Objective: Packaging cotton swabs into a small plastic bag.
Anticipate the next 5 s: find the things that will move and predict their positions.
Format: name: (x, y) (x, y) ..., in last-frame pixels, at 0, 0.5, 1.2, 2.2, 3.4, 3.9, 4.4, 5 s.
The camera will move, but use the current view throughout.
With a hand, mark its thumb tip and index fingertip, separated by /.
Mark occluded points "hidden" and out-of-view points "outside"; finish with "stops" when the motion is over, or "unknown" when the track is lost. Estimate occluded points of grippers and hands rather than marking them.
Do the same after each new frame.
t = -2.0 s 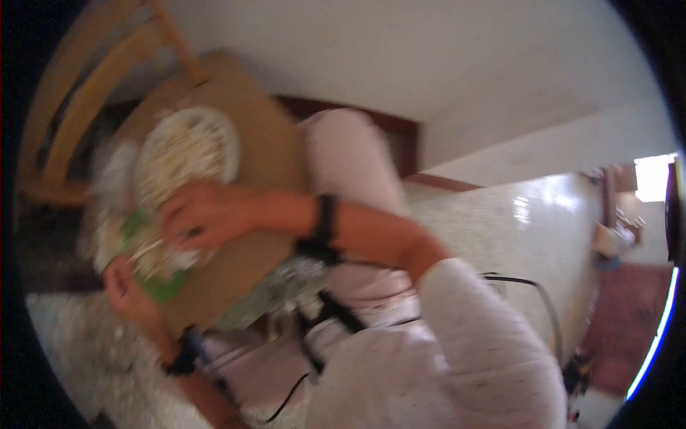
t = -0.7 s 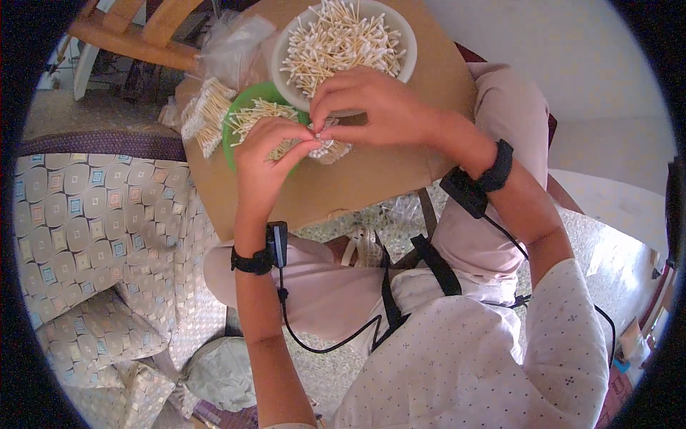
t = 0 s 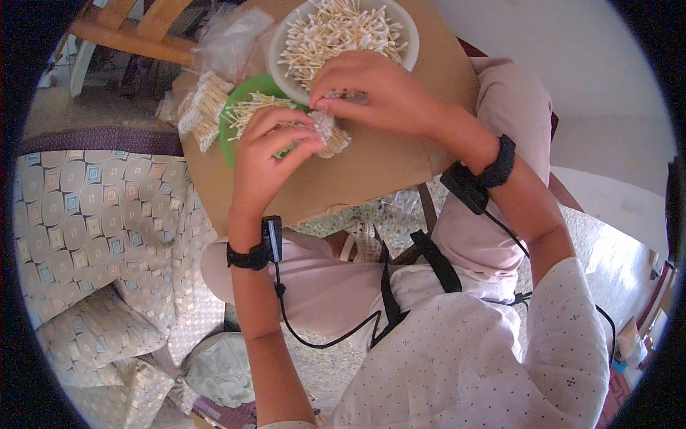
wooden cotton swab: hidden hidden (316, 93) (308, 97) (292, 123) (307, 125) (295, 126) (297, 133)
left hand: (315, 145)/(312, 135) (255, 117)/(265, 114) (298, 117)/(294, 100) (299, 116)/(291, 108) (282, 125)/(279, 118) (293, 131)/(291, 123) (288, 129)/(286, 122) (292, 134)/(290, 126)
right hand: (325, 109)/(318, 100) (345, 66)/(344, 48) (332, 97)/(328, 85) (323, 95)/(313, 82) (321, 123)/(318, 111) stops

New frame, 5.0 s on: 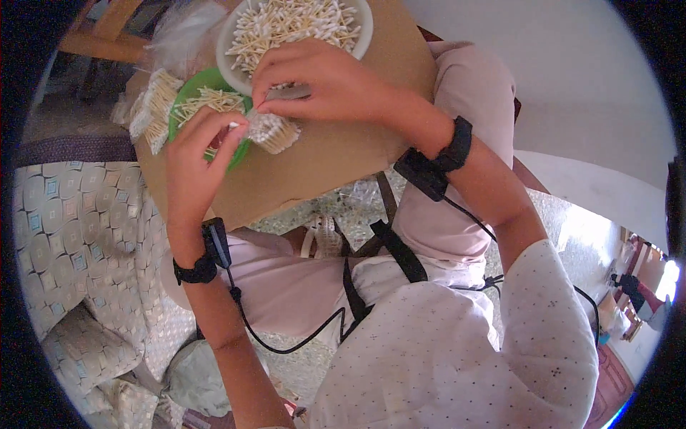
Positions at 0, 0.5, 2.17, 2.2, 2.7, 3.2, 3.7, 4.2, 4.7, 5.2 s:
wooden cotton swab: hidden hidden hidden hidden hidden (223, 14) (182, 99) (177, 118) (234, 83) (228, 95)
left hand: (240, 129)/(237, 121) (248, 132)/(251, 117) (199, 128)/(197, 121) (199, 128)/(197, 120) (203, 126)/(205, 112) (202, 122)/(206, 107) (190, 121)/(178, 101) (169, 128)/(169, 110) (228, 114)/(226, 101) (212, 108)/(211, 102)
right hand: (268, 113)/(265, 102) (267, 116)/(264, 104) (252, 75)/(252, 41) (251, 75)/(250, 41) (245, 56)/(243, 45) (228, 29)/(228, 15) (202, 105)/(199, 90) (222, 110)/(225, 95) (248, 89)/(237, 77) (252, 100)/(241, 91)

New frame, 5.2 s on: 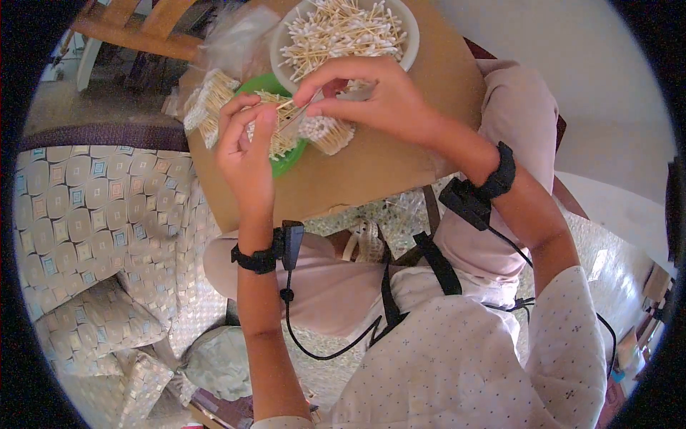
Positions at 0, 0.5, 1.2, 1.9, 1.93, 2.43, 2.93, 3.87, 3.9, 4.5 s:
small clear plastic bag of cotton swabs: (327, 132) (327, 130) (327, 133) (326, 133) (326, 133) (330, 138) (320, 133) (313, 136) stops
wooden cotton swab: (287, 103) (266, 114) (302, 112) (313, 113) (317, 110) hidden hidden hidden hidden hidden
wooden cotton swab: hidden hidden hidden hidden hidden hidden hidden (358, 31) (359, 28) (335, 102)
left hand: (270, 113)/(270, 107) (255, 109)/(263, 104) (306, 116)/(308, 106) (303, 122)/(300, 108) (304, 122)/(302, 109) (319, 138)/(314, 126) (310, 126)/(300, 114) (293, 112)/(292, 100) (293, 112)/(292, 100) (319, 121)/(315, 106)
right hand: (311, 111)/(301, 101) (326, 111)/(321, 93) (336, 113)/(332, 104) (335, 114)/(331, 103) (336, 114)/(331, 103) (334, 119)/(327, 107) (354, 51)/(350, 33) (354, 40)/(350, 28) (356, 37)/(351, 24) (333, 86)/(318, 66)

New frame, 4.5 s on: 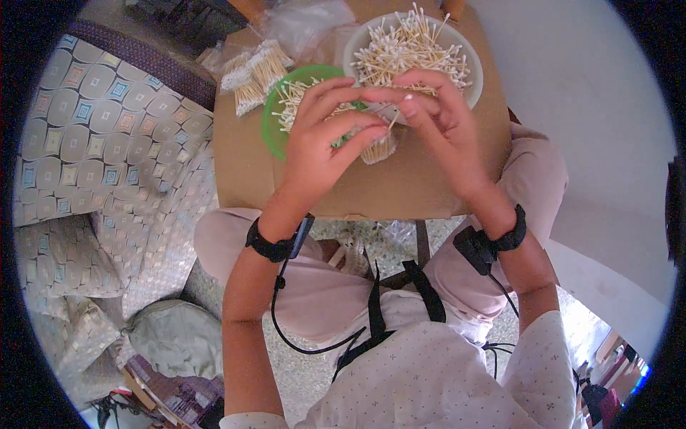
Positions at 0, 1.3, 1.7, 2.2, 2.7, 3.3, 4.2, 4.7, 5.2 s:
small clear plastic bag of cotton swabs: (377, 144) (377, 144) (377, 144) (377, 144) (371, 139) (384, 146) (393, 155) (394, 146) (384, 133)
wooden cotton swab: (397, 116) (389, 93) (382, 109) (383, 104) (351, 111) (351, 120) hidden hidden hidden
left hand: (372, 128)/(374, 113) (370, 109)/(367, 97) (375, 110)/(378, 100) (368, 112)/(375, 102) (345, 106)/(349, 102) (346, 122)/(353, 114) (357, 134)/(350, 120) (370, 146)/(363, 133) (364, 147)/(363, 133)
right hand: (405, 102)/(397, 78) (405, 96)/(400, 81) (384, 125)/(392, 114) (392, 113)/(396, 99) (385, 128)/(390, 119) (370, 126)/(372, 115) (371, 132)/(374, 122) (388, 113)/(382, 109) (423, 84)/(424, 62)

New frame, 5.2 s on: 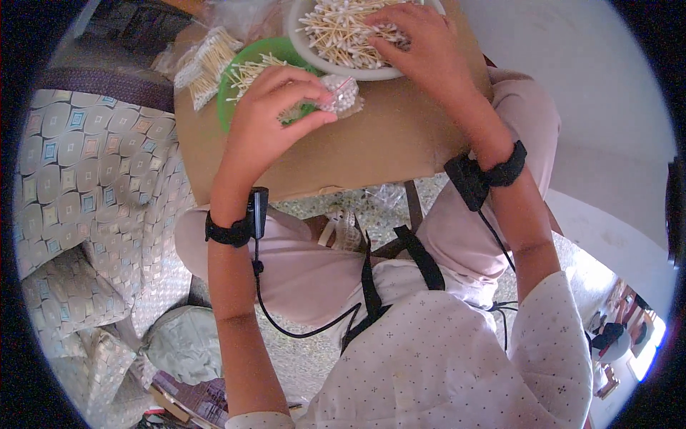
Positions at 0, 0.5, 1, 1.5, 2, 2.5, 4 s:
small clear plastic bag of cotton swabs: (341, 95) (337, 97) (337, 97) (336, 97) (340, 97) (339, 94) (349, 158)
wooden cotton swab: hidden (378, 25) (343, 70) (294, 68) (328, 94) (337, 98) hidden
left hand: (326, 115)/(322, 101) (302, 74)/(297, 47) (323, 90)/(319, 80) (285, 71)/(287, 64) (324, 102)/(320, 89) (327, 104)/(327, 92) (252, 157)/(245, 147)
right hand: (382, 38)/(379, 16) (384, 24)/(381, 13) (345, 75)/(338, 60) (343, 101)/(333, 61) (353, 127)/(329, 76) (352, 115)/(327, 70) (377, 28)/outside

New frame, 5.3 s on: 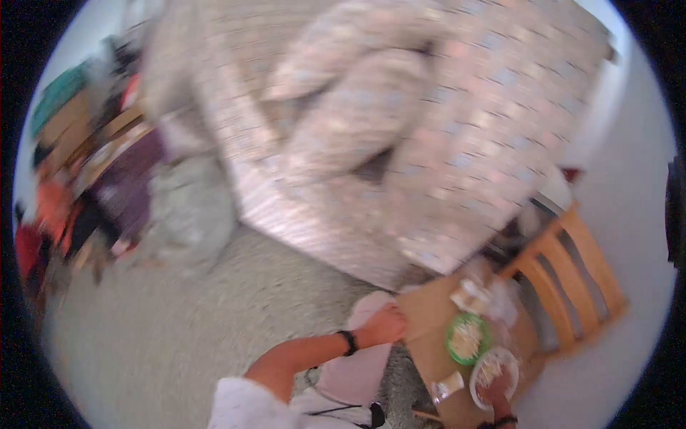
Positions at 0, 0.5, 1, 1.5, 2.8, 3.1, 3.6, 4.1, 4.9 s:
small clear plastic bag of cotton swabs: (448, 385) (448, 385) (448, 385) (448, 385) (455, 362) (463, 367) stops
wooden cotton swab: hidden hidden hidden hidden (505, 361) (497, 365) (488, 359) (471, 350) hidden
left hand: (403, 333)/(398, 330) (389, 323)/(386, 320) (364, 315)/(363, 309) (410, 391)/(438, 390) (470, 353)/(471, 349) (485, 351)/(488, 340) (485, 361)/(482, 358) (467, 354)/(466, 348) (460, 354)/(466, 350)
right hand: (485, 385)/(508, 364) (463, 382)/(496, 357) (469, 364)/(494, 344) (493, 365)/(498, 354) (508, 365)/(509, 362) (506, 366)/(510, 363) (486, 370)/(494, 364) (462, 371)/(476, 357) (483, 380)/(489, 374)

